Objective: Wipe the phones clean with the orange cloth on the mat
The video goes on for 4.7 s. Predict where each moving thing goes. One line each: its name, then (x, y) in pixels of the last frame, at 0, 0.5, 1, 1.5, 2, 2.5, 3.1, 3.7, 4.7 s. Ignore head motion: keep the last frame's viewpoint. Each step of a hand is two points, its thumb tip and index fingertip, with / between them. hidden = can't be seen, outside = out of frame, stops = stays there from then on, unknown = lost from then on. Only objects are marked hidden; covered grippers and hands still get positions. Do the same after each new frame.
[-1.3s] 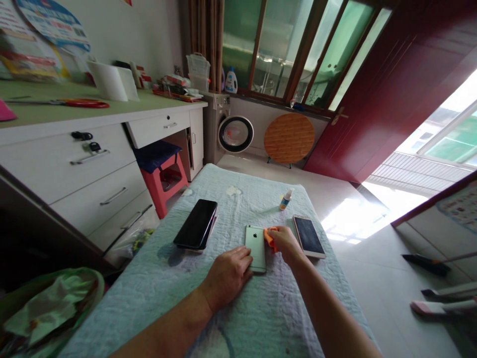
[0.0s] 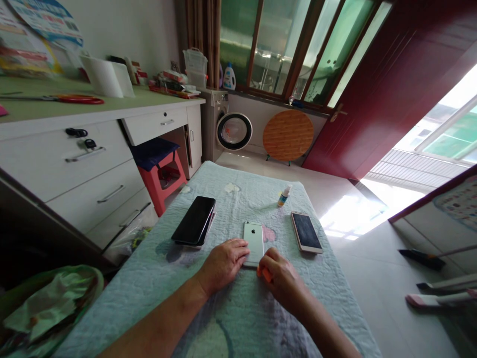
orange cloth: (265, 273) (249, 275) (259, 273) (247, 275) (266, 273) (248, 276) (271, 270) (253, 276) (268, 263)
right hand: (266, 272)/(258, 275) (247, 266)/(243, 272) (260, 270)/(254, 270) (247, 267)/(242, 268) (267, 270)/(263, 271) (249, 268)/(243, 270) (274, 269)/(269, 270) (254, 272)/(248, 273) (262, 261)/(261, 266)

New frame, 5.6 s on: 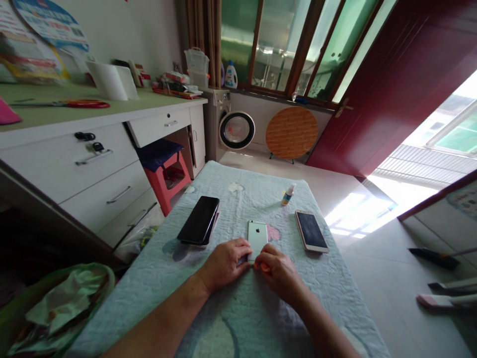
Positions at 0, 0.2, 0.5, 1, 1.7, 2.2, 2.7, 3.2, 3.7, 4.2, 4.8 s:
orange cloth: (263, 266) (261, 255) (262, 224) (254, 253) (253, 220) (255, 238) (261, 220) (267, 246) (265, 225) (252, 224) (245, 237)
silver iPhone with black screen: (258, 242) (257, 240) (258, 243) (257, 237) (259, 244) (257, 245) (258, 244) (257, 243) (257, 244) (258, 244) (260, 257)
left hand: (251, 265)/(256, 257) (253, 265)/(255, 259) (251, 265)/(257, 257) (252, 261)/(251, 236) (254, 268)/(257, 255) (254, 268)/(257, 256) (253, 267)/(255, 257) (253, 266)/(255, 257) (252, 266)/(256, 257) (251, 266)/(257, 257) (252, 266)/(258, 260)
right hand: (261, 267)/(256, 270) (260, 253)/(257, 258) (262, 223)/(260, 223) (254, 254)/(249, 256) (250, 221)/(249, 221) (252, 237)/(250, 240) (258, 219)/(257, 221) (264, 246)/(265, 249) (262, 226)/(261, 227) (252, 226)/(248, 227) (247, 242)/(245, 244)

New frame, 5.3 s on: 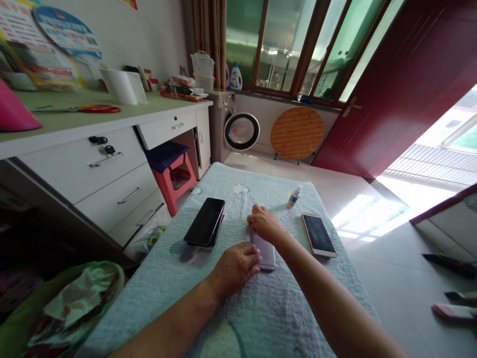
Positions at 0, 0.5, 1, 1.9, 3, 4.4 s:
orange cloth: (252, 223) (254, 245) (250, 262) (256, 232) (253, 227) (279, 257)
silver iPhone with black screen: (264, 249) (264, 259) (263, 240) (264, 255) (264, 248) (264, 246)
left hand: (259, 269)/(265, 261) (263, 269)/(253, 235) (255, 268)/(253, 225) (261, 271)/(266, 249) stops
right hand: (252, 222)/(251, 228) (252, 243)/(251, 247) (252, 267)/(246, 271) (256, 230)/(253, 234) (253, 227)/(251, 231) (278, 257)/(275, 261)

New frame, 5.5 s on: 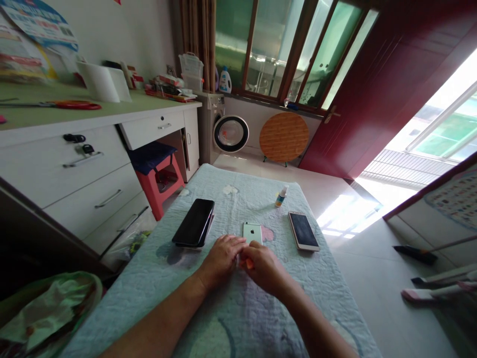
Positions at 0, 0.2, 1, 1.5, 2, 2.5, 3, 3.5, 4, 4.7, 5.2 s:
orange cloth: (248, 263) (256, 251) (253, 243) (253, 241) (252, 220) (261, 256) (273, 240) (274, 245) (284, 248) stops
left hand: (238, 254)/(250, 247) (242, 258)/(251, 249) (253, 265)/(249, 251) (252, 266)/(249, 252) (253, 267)/(248, 252) (251, 265)/(249, 251) (249, 269)/(244, 241) (248, 266)/(244, 243) (241, 244)/(247, 238) (237, 247)/(242, 232) (238, 236)/(242, 229)
right hand: (248, 261)/(244, 264) (254, 249)/(252, 251) (253, 242)/(250, 246) (252, 242)/(249, 244) (253, 217)/(251, 220) (259, 256)/(258, 259) (271, 238)/(271, 242) (272, 248)/(271, 239) (260, 255)/(256, 254) (265, 252)/(260, 243) (255, 262)/(249, 243)

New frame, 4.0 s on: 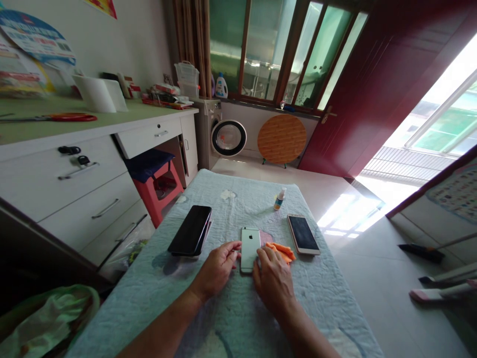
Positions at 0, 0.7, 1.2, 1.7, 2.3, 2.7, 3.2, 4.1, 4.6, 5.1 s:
silver iPhone with black screen: (250, 250) (250, 247) (243, 245) (236, 244) (237, 247) (243, 251) (244, 251) (247, 249) (246, 247) (299, 227)
left hand: (238, 251)/(245, 244) (235, 254)/(240, 238) (234, 243)/(239, 235) (231, 238)/(233, 231) (233, 249)/(233, 234) (230, 247)/(234, 237) (232, 245)/(233, 235) (233, 251)/(238, 240) (231, 245)/(233, 233) (234, 248)/(234, 235)
right hand: (259, 261)/(254, 260) (263, 258)/(259, 249) (252, 270)/(246, 250) (247, 289)/(233, 255) (251, 266)/(249, 246) (242, 274)/(248, 247) (244, 268)/(250, 245) (245, 263)/(251, 239) (244, 261)/(250, 240) (295, 235)/(303, 220)

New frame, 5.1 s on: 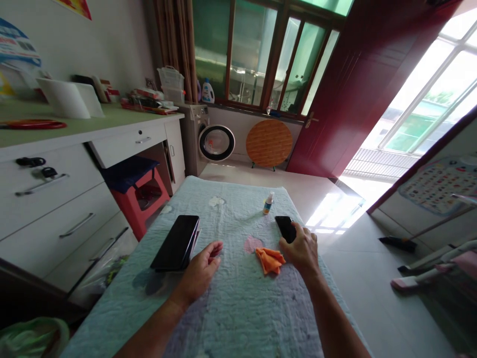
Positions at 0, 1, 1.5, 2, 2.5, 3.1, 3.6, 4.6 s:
large black smartphone: (176, 242) (176, 242) (176, 242) (176, 242) (182, 236) (184, 236) (186, 237) (190, 237)
left hand: (223, 258)/(224, 244) (223, 261)/(225, 247) (224, 261)/(226, 248) (210, 251)/(215, 238) (188, 243)/(174, 228) (188, 246)/(176, 228) (187, 252)/(177, 230) (191, 248)/(183, 229)
right hand: (284, 238)/(291, 223) (285, 236)/(295, 225) (285, 235)/(295, 226) (280, 237)/(283, 230) (261, 258)/(262, 254) (260, 262)/(260, 254) (260, 262)/(259, 253) (262, 260)/(261, 258)

